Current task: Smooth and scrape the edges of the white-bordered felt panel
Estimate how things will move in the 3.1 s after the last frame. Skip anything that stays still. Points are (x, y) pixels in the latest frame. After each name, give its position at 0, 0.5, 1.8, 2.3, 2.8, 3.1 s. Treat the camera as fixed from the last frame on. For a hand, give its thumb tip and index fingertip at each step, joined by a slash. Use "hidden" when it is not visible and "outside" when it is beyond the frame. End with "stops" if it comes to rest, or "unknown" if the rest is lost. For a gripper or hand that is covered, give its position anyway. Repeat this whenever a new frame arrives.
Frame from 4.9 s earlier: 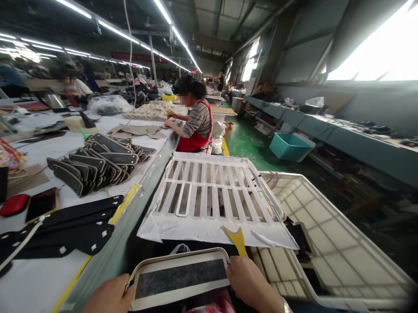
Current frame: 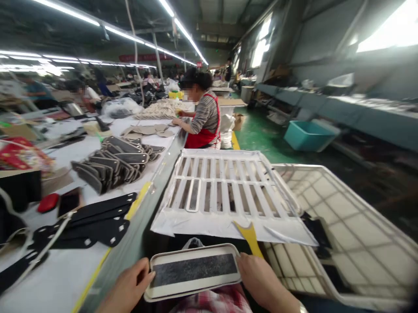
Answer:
left hand: (158, 271)/(148, 281) (209, 303)/(222, 268) (217, 312)/(221, 269) outside/(222, 269) outside/(222, 270) outside/(223, 271)
right hand: (242, 262)/(241, 273) (235, 254)/(237, 277) unknown

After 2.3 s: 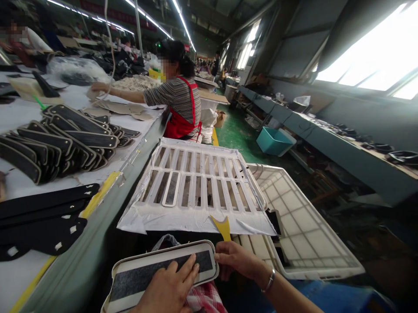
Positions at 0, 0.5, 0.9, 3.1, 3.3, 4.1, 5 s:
white-bordered felt panel with black fabric sides: (162, 274) (163, 276) (164, 278) (167, 274) (175, 274) (179, 279) (171, 278)
right hand: (213, 257)/(216, 259) (211, 258)/(217, 261) (216, 254)/(217, 262) (213, 271)/(208, 264) (213, 270)/(207, 257) (215, 257)/(208, 259) (201, 262)/(194, 257)

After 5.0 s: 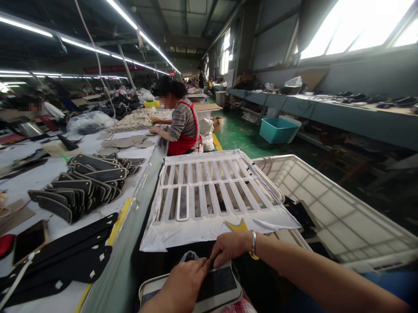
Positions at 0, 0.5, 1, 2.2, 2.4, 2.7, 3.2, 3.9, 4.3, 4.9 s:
white-bordered felt panel with black fabric sides: (189, 290) (191, 289) (182, 287) (188, 290) (186, 291) (184, 298) (186, 299) (187, 297) (186, 297) (185, 289)
left hand: (193, 287)/(209, 264) (181, 289)/(197, 273) (153, 283)/(167, 290) (145, 300)/(159, 285) (159, 295)/(164, 281) outside/(215, 302) (212, 304)/outside (203, 306)/(207, 304) (191, 309)/outside (167, 309)/outside
right hand: (216, 269)/(210, 266) (204, 269)/(194, 266) (187, 271)/(178, 273) (195, 270)/(191, 276) unknown

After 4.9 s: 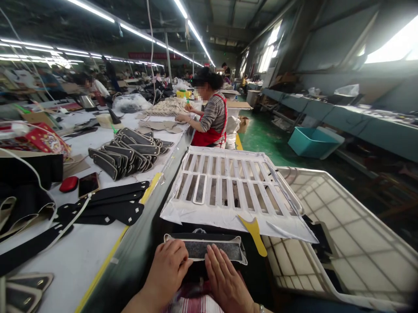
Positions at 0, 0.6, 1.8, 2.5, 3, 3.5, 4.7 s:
white-bordered felt panel with black fabric sides: (204, 250) (201, 249) (207, 253) (210, 247) (201, 248) (209, 254) (215, 252)
yellow plastic scraper: (253, 232) (253, 232) (253, 232) (253, 232) (253, 232) (253, 232) (275, 246)
left hand: (190, 258)/(190, 261) (178, 258)/(182, 257) (166, 262)/(162, 244) (190, 268)/(198, 233) (201, 269)/(201, 239) (205, 255)/(207, 233) (228, 267)/(230, 238)
right hand: (207, 278)/(205, 257) (198, 274)/(190, 258) (194, 283)/(189, 262) (202, 281)/(199, 260) unknown

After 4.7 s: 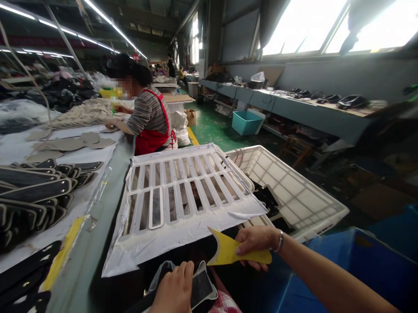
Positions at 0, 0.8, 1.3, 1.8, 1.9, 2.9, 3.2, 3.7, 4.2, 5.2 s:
white-bordered felt panel with black fabric sides: (175, 297) (172, 302) (178, 286) (179, 292) (180, 295) (175, 300) (174, 304) (177, 305) (170, 310) outside
yellow plastic scraper: (234, 250) (211, 255) (211, 253) (211, 256) (212, 258) (216, 275) (222, 278) (223, 239) (202, 264) (247, 303)
left hand: (193, 309)/(192, 262) (200, 308)/(193, 261) (185, 237)/(202, 251) (190, 247)/(200, 258) (191, 258)/(200, 257) (197, 258)/(203, 277) (202, 261)/(209, 275) (199, 273)/(209, 273) unknown
right hand: (238, 253)/(246, 265) (195, 247)/(204, 250) (195, 246)/(205, 249) (193, 247)/(203, 251) (194, 250)/(205, 254) (197, 256)/(207, 266) (203, 264)/(215, 273) (218, 210)/(211, 239) (191, 235)/(186, 269) outside/(250, 310)

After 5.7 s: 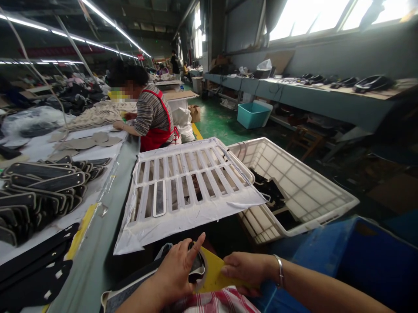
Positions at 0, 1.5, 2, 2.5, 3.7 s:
white-bordered felt panel with black fabric sides: (154, 284) hidden (160, 276) (151, 290) (153, 284)
yellow plastic scraper: (221, 273) hidden hidden (229, 243) (210, 231)

